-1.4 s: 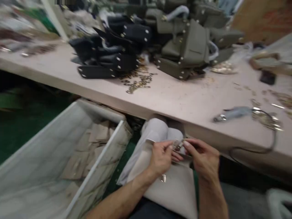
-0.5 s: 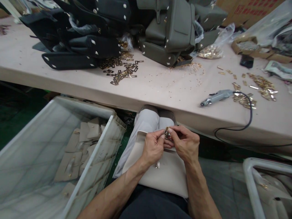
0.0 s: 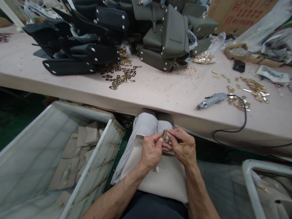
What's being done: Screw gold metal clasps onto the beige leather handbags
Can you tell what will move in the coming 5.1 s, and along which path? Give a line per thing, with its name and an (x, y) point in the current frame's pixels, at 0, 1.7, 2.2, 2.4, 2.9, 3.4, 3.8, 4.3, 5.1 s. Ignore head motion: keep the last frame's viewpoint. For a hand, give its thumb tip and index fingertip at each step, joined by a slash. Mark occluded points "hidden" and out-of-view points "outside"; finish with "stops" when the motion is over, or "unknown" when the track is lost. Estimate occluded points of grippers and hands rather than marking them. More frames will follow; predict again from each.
grey corded electric screwdriver: (213, 100) hidden hidden hidden (215, 98) (222, 102) (214, 97) (210, 95) (208, 95)
beige leather handbag: (159, 170) hidden hidden hidden (164, 155) (160, 163) (159, 166) (159, 161) (159, 161)
gold metal clasp: (165, 136) hidden hidden hidden (170, 142) (168, 145) (167, 146) (167, 144) (167, 143)

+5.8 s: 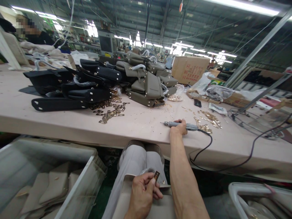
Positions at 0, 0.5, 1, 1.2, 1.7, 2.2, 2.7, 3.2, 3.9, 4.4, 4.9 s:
grey corded electric screwdriver: (182, 126) (193, 141) (184, 164) (183, 164) (183, 166) (184, 167) (184, 167) (185, 167) (190, 170) stops
beige leather handbag: (151, 202) (155, 218) outside outside outside outside stops
right hand: (183, 120)/(184, 123) (192, 133)/(193, 135) (182, 152)/(184, 155) (182, 152)/(184, 155) (182, 155)/(184, 157) (183, 156)/(185, 158) (183, 156)/(185, 158) (183, 156)/(185, 158) (189, 159)/(191, 161) stops

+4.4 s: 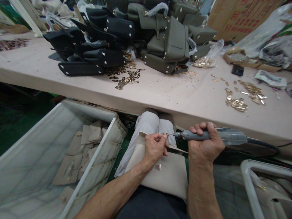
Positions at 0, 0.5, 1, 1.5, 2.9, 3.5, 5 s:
grey corded electric screwdriver: (210, 136) (210, 136) (214, 139) (215, 142) (202, 132) (205, 130) (210, 89)
beige leather handbag: (161, 168) (160, 169) (161, 169) (161, 169) (159, 170) (162, 158) (166, 144)
gold metal clasp: (166, 135) (166, 135) (166, 136) (166, 136) (166, 139) (168, 138) (168, 129)
left hand: (168, 134)/(168, 142) (168, 134)/(168, 142) (168, 135)/(169, 143) (168, 135)/(168, 143) (168, 139)/(168, 145) (170, 138)/(170, 144) (171, 130)/(170, 131)
right hand: (210, 125)/(211, 128) (208, 126)/(210, 128) (206, 127)/(208, 129) (203, 128)/(205, 130) (177, 125)/(181, 125) (185, 119)/(186, 122) (211, 81)/(213, 85)

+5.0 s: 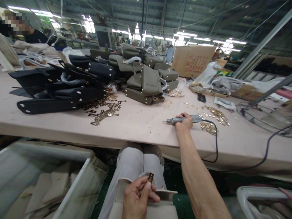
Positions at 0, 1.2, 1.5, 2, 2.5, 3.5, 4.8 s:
grey corded electric screwdriver: (185, 120) (185, 120) (186, 120) (198, 143) (190, 191) (182, 197) outside
beige leather handbag: (148, 206) (148, 210) (148, 212) outside outside outside outside
gold metal clasp: (150, 178) (149, 180) (149, 180) (148, 178) (147, 179) (146, 181) (147, 189)
left hand: (153, 181)/(154, 179) (152, 183)/(153, 182) (151, 183)/(153, 181) (148, 180)/(151, 176) (149, 182)/(152, 182) (147, 187)/(151, 186) (146, 196)/(151, 189)
right hand: (184, 113)/(186, 116) (185, 113)/(187, 117) (185, 113)/(188, 117) (193, 132)/(195, 135) (177, 176)/(181, 176) (169, 179)/(171, 180) outside/(191, 218)

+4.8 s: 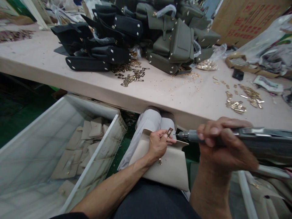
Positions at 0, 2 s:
grey corded electric screwdriver: (237, 139) (237, 111)
left hand: (169, 135)/(172, 133) (170, 129)/(171, 127)
right hand: (219, 132)/(223, 125) (245, 100)/(245, 103)

